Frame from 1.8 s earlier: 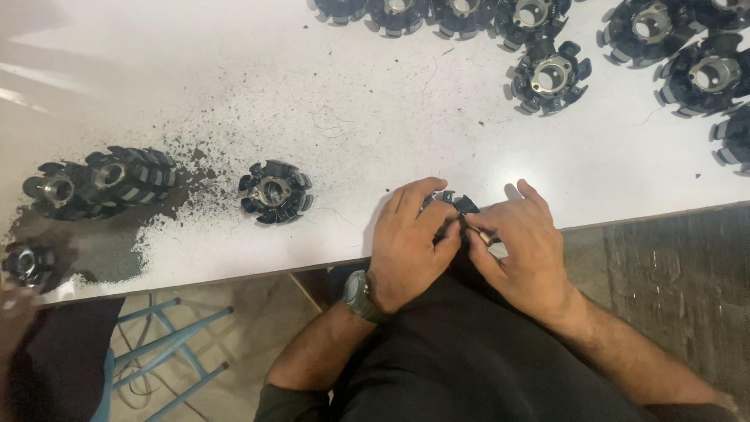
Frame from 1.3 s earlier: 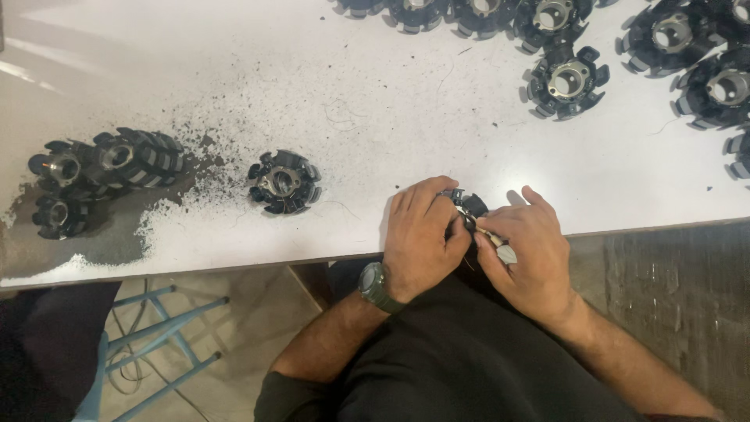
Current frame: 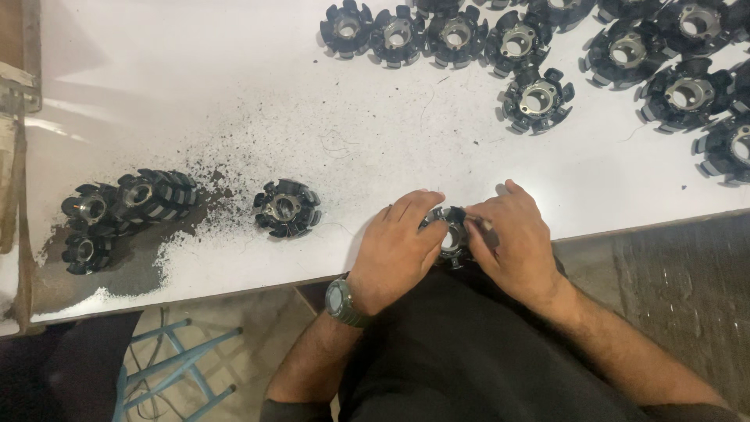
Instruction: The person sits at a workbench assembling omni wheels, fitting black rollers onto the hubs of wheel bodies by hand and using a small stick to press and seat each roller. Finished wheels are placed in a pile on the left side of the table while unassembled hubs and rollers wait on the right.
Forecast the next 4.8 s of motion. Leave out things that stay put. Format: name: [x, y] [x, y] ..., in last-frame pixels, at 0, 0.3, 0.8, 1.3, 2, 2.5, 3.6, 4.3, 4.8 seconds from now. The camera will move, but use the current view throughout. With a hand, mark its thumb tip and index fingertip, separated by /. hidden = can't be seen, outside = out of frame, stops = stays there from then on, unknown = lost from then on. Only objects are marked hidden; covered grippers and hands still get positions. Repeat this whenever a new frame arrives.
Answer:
small hand tool with pale handle: [482, 223] [482, 221] [476, 244] [478, 246] [548, 203] [575, 150] [459, 233] stops
black wheel with metal hub: [449, 236] [449, 236] [449, 237] [450, 236] [515, 200] [559, 152] [566, 153] stops
black wheel with metal hub: [286, 207] [286, 207] [286, 207] [286, 207] [284, 202] [384, 213] [427, 228] [433, 227] [428, 230]
left hand: [437, 240]/[439, 227] [434, 235]/[434, 228] [435, 228]/[433, 218] [432, 236]/[428, 229] [305, 220]/[297, 219] [411, 238]/[361, 165] [429, 228]/[424, 217] [431, 228]/[424, 227] [422, 224]/[412, 219]
right hand: [469, 224]/[470, 211] [469, 224]/[469, 209] [464, 242]/[466, 231] [465, 242]/[465, 234] [529, 199]/[535, 193] [567, 155]/[584, 149] [451, 234]/[451, 220] stops

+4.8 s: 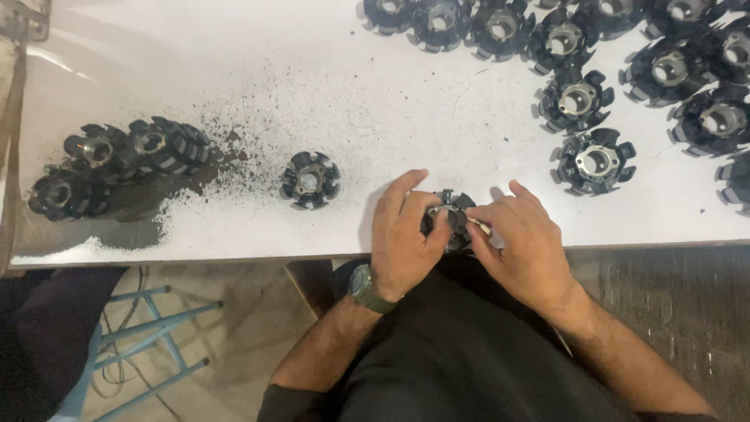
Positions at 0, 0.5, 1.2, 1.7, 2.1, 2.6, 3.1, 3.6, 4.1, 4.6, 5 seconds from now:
small hand tool with pale handle: [479, 225] [486, 215] [487, 210] [480, 227] [482, 233] [492, 219] [609, 137] [480, 224] [462, 227] stops
black wheel with metal hub: [450, 219] [455, 219] [459, 223] [459, 222] [461, 222] [473, 217] [582, 142] [588, 144] stops
black wheel with metal hub: [309, 181] [309, 181] [309, 181] [309, 181] [309, 181] [309, 181] [332, 179] [437, 218] stops
left hand: [443, 213]/[434, 207] [447, 211]/[438, 202] [444, 224]/[451, 209] [444, 213]/[445, 203] [443, 223]/[443, 210] [435, 224]/[436, 214] [370, 192]/[312, 131] [442, 241]/[449, 211] [432, 225]/[431, 213] [436, 219]/[429, 215] [435, 219]/[428, 216]
right hand: [474, 225]/[475, 213] [475, 214]/[481, 202] [473, 212]/[478, 197] [465, 228]/[469, 212] [468, 232]/[473, 219] [483, 215]/[486, 204] [607, 153]/[616, 147] [480, 231]/[488, 218] [455, 229]/[457, 215] [457, 227]/[457, 210] [455, 227]/[450, 214]

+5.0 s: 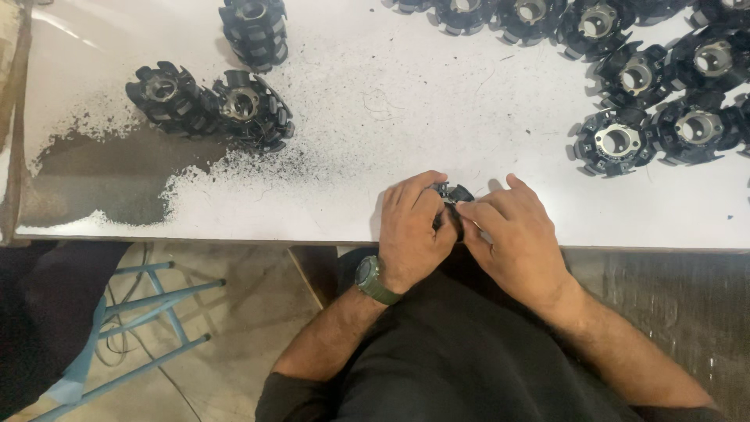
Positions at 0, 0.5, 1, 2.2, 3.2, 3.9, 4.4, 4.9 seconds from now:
small hand tool with pale handle: [472, 220] [480, 209] [481, 216] [475, 231] [541, 180] [494, 217] [482, 217] [488, 216]
black wheel with metal hub: [446, 210] [443, 214] [447, 217] [451, 220] [543, 69] stops
black wheel with metal hub: [240, 102] [240, 102] [240, 102] [240, 102] [260, 111] [462, 210] stops
left hand: [445, 212]/[439, 209] [434, 199]/[433, 189] [439, 207]/[437, 192] [434, 218]/[432, 206] [321, 138]/[225, 49] [461, 218]/[457, 196] [454, 218]/[454, 206] [456, 213]/[452, 208]
right hand: [467, 222]/[463, 208] [470, 209]/[473, 197] [468, 216]/[472, 202] [460, 225]/[464, 215] [541, 183]/[554, 174] [486, 221]/[494, 207] [477, 219]/[482, 203] [480, 218]/[485, 206]

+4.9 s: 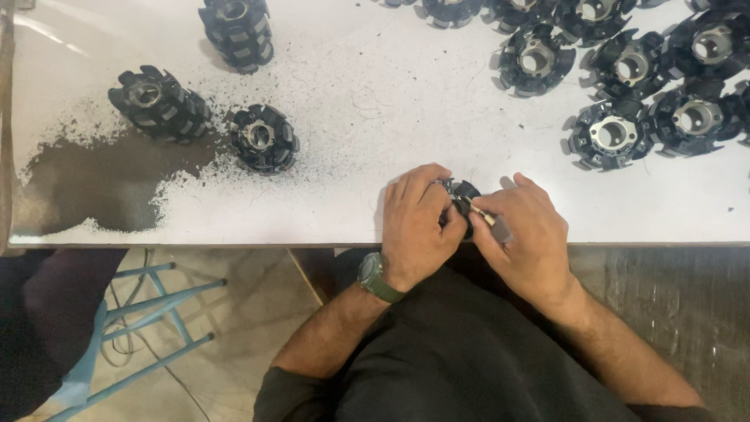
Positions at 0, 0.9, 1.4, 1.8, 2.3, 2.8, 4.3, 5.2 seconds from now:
small hand tool with pale handle: [482, 213] [477, 218] [477, 219] [472, 221] [484, 207] [485, 204] [577, 116] [468, 204]
black wheel with metal hub: [454, 207] [447, 212] [447, 209] [445, 208] [446, 213] [454, 216] [549, 127] [553, 130]
black wheel with metal hub: [260, 136] [260, 136] [260, 136] [260, 136] [260, 136] [260, 136] [263, 129] [428, 207]
left hand: [450, 210]/[446, 205] [452, 218]/[450, 208] [448, 212]/[443, 207] [447, 210]/[443, 202] [438, 200]/[438, 184] [445, 211]/[446, 199] [308, 145]/[219, 91] [411, 194]/[401, 192]
right hand: [474, 215]/[478, 203] [469, 220]/[475, 208] [469, 221]/[473, 208] [463, 218]/[463, 208] [475, 203]/[482, 194] [474, 204]/[478, 193] [572, 125]/[580, 122] [461, 205]/[462, 193]

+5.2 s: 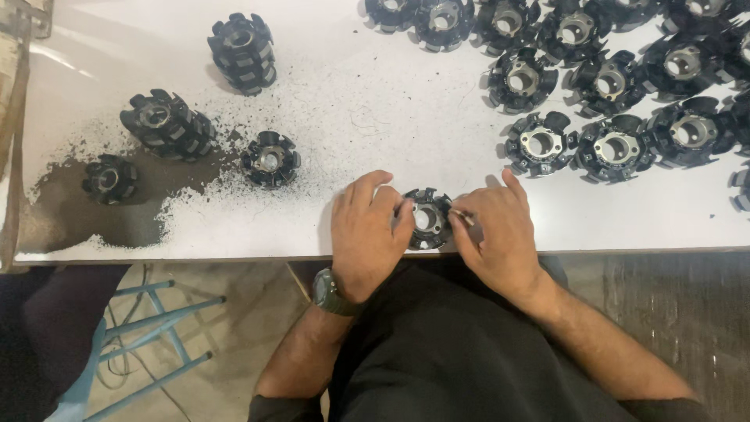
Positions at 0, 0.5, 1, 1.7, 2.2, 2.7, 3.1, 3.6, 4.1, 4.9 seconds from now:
small hand tool with pale handle: [463, 215] [462, 231] [459, 228] [459, 231] [461, 217] [461, 216] [457, 232] [455, 233] [567, 206] [525, 207]
black wheel with metal hub: [424, 218] [433, 222] [431, 223] [433, 221] [432, 226] [434, 227] [434, 231] [432, 229] [537, 208] [562, 192]
black wheel with metal hub: [270, 159] [270, 159] [270, 159] [270, 159] [270, 159] [270, 159] [270, 159] [270, 159] [270, 159] [407, 215]
left hand: [408, 207]/[398, 205] [432, 225]/[427, 215] [436, 234]/[433, 220] [432, 223]/[427, 220] [426, 219]/[419, 203] [429, 230]/[429, 216] [422, 217]/[420, 207] [418, 223]/[414, 217] [254, 181]/[242, 177] [423, 232]/[421, 201]
right hand: [456, 216]/[457, 205] [455, 232]/[456, 221] [454, 231]/[454, 217] [455, 230]/[452, 221] [455, 217]/[458, 206] [451, 219]/[455, 205] [447, 232]/[448, 219] [444, 230]/[444, 220] [556, 209]/[566, 202] [524, 212]/[534, 204]

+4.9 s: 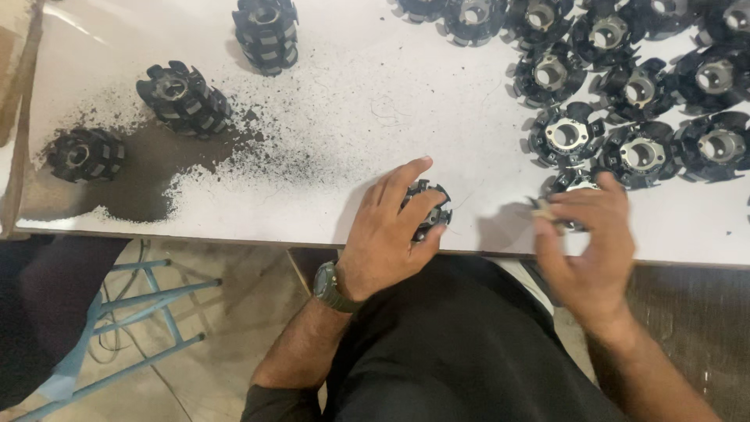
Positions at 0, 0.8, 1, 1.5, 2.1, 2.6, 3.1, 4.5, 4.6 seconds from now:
small hand tool with pale handle: [543, 211] [450, 219] [450, 218] [447, 220] [465, 211] [472, 211] [466, 230] stops
black wheel with metal hub: [422, 210] [424, 211] [426, 211] [426, 209] [432, 216] [435, 220] [444, 222] stops
left hand: [436, 229]/[439, 197] [430, 219]/[425, 210] [426, 211]/[421, 209] [424, 212]/[416, 212] [427, 211]/[417, 197] [417, 212]/[422, 202] [429, 210]/[429, 201] [429, 217]/[428, 204] [429, 219]/[428, 207]
right hand: [541, 216]/[553, 209] [446, 219]/[447, 206] [446, 220]/[447, 206] [444, 221]/[441, 210] [454, 209]/[458, 197] [460, 214]/[466, 199] [457, 231]/[460, 217] stops

